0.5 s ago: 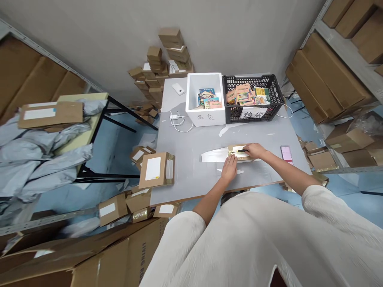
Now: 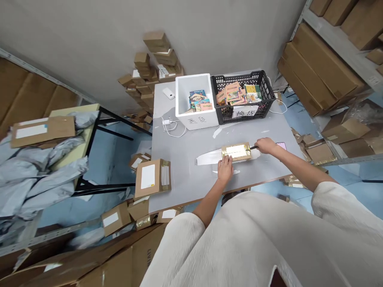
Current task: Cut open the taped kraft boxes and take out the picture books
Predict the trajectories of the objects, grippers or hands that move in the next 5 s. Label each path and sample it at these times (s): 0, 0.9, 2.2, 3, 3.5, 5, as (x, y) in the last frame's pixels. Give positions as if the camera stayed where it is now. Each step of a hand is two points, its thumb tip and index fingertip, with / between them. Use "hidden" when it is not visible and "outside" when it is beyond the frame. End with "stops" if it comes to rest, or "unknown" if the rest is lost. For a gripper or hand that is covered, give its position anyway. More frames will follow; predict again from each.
black and yellow utility knife: (254, 147) (259, 152) (257, 152) (259, 156) (258, 154) (243, 144)
left hand: (231, 165)/(232, 156) (241, 159)/(241, 152) (241, 160)/(242, 151) (238, 153)/(241, 145) (237, 156)/(240, 146) (233, 162)/(231, 157)
right hand: (257, 148)/(257, 149) (262, 154)/(258, 152) (257, 155)/(256, 156) (261, 158)/(256, 153) (259, 157)/(255, 152) (243, 147)/(241, 145)

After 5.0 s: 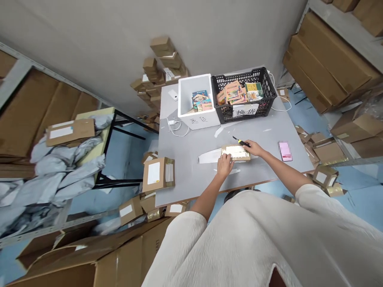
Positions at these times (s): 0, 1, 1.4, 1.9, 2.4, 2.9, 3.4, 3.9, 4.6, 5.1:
black and yellow utility knife: (244, 143) (253, 144) (252, 147) (260, 147) (253, 147) (261, 150) (257, 152) stops
left hand: (233, 161)/(231, 155) (242, 161)/(241, 146) (241, 160)/(243, 152) (242, 158)/(243, 152) (241, 159)/(242, 152) (243, 157)/(243, 147) (237, 152)/(239, 144) stops
right hand: (243, 146)/(242, 144) (250, 145)/(252, 145) (250, 147)/(251, 151) (258, 149)/(258, 149) (256, 147)/(253, 147) (258, 151)/(260, 153) (257, 155)/(253, 151) (257, 156)/(254, 151) (257, 154)/(253, 150) (257, 152)/(254, 147)

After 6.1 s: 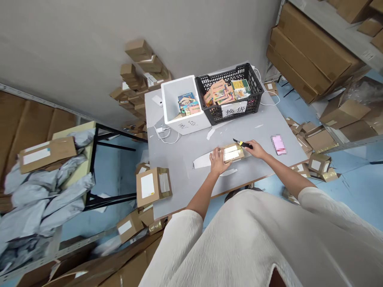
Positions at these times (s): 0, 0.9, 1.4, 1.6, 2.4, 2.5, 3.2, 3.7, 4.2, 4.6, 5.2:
small taped kraft box: (230, 154) (235, 147) (234, 146) (237, 153) (237, 148) stops
black and yellow utility knife: (245, 144) (250, 143) (249, 144) (251, 141) (238, 145) (237, 145) (236, 145) (236, 147) (247, 143) (257, 141) (266, 135)
left hand: (230, 162)/(224, 149) (228, 154)/(222, 147) (227, 156)/(221, 149) (224, 152)/(220, 149) (229, 159)/(229, 149) (229, 160)/(230, 150) (227, 158)/(229, 153) (227, 159)/(230, 153) (228, 159)/(229, 151) (228, 156)/(228, 152) (243, 155)/(242, 146)
right hand: (245, 147)/(244, 144) (250, 146)/(250, 145) (249, 147)/(249, 146) (250, 143)/(250, 142) (237, 146)/(238, 147) (236, 146)/(238, 148) (234, 147)/(236, 148) (235, 148)/(239, 150) (246, 145)/(248, 147) (257, 142)/(259, 144) (265, 134)/(268, 137)

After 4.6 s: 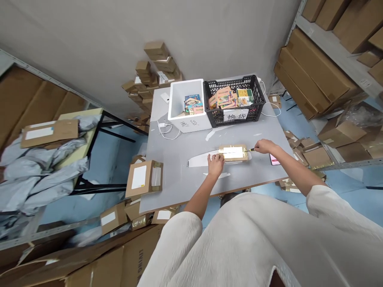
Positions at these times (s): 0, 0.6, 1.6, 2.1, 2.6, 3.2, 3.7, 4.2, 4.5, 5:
small taped kraft box: (233, 154) (232, 153) (232, 154) (232, 154) (233, 154) (233, 154) (232, 154) (233, 154) (231, 151) (238, 147)
black and yellow utility knife: (254, 149) (263, 145) (253, 151) (257, 156) (256, 152) (255, 155) (257, 148) (238, 146) (242, 149) (252, 154)
left hand: (223, 160)/(224, 156) (239, 161)/(239, 152) (240, 161)/(241, 153) (240, 161)/(240, 153) (236, 153)/(239, 146) (237, 152)/(238, 145) (237, 153)/(237, 146) (232, 165)/(234, 159) (232, 158)/(230, 152) (247, 156)/(238, 144)
right hand: (253, 150)/(255, 152) (262, 143)/(264, 147) (255, 152)/(254, 153) (257, 158)/(259, 160) (258, 151)/(256, 153) (256, 157)/(254, 152) (259, 151)/(258, 146) (239, 148)/(238, 146) (241, 151)/(242, 151) (248, 149)/(250, 152)

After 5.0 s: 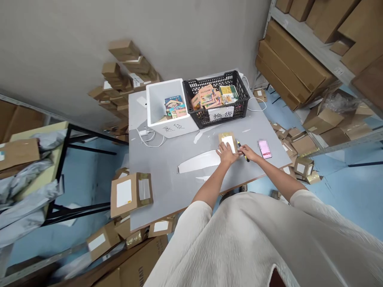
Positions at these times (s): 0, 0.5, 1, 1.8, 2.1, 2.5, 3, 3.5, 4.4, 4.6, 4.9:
small taped kraft box: (228, 145) (225, 147) (219, 154) (219, 155) (219, 155) (220, 154) (221, 155) (219, 156) stops
left hand: (239, 153)/(228, 142) (224, 160)/(227, 146) (228, 160)/(227, 152) (228, 161)/(228, 154) (229, 160)/(228, 151) (222, 152)/(223, 145) (224, 152)/(223, 145) (223, 156)/(220, 148) (213, 163)/(207, 156) (213, 163)/(201, 156) (213, 164)/(203, 153)
right hand: (238, 146)/(240, 149) (242, 145)/(243, 147) (235, 151)/(237, 154) (241, 152)/(242, 154) (244, 157)/(247, 159) (245, 152)/(243, 152) (243, 155)/(239, 151) (249, 150)/(248, 145) (241, 153)/(240, 149) (234, 154)/(231, 149) (230, 155)/(227, 149)

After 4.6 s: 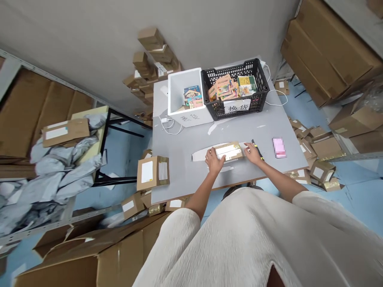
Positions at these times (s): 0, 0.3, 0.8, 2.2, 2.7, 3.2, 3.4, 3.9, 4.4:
left hand: (223, 156)/(213, 148) (223, 156)/(215, 145) (223, 158)/(216, 148) (223, 166)/(223, 156) (219, 164)/(219, 148) (223, 164)/(220, 147) stops
right hand: (245, 149)/(243, 144) (241, 150)/(239, 143) (239, 142)/(237, 136) (235, 151)/(236, 143) (249, 150)/(247, 141) (248, 151)/(244, 146) (242, 150)/(238, 147) (227, 158)/(223, 159) (225, 159)/(222, 159)

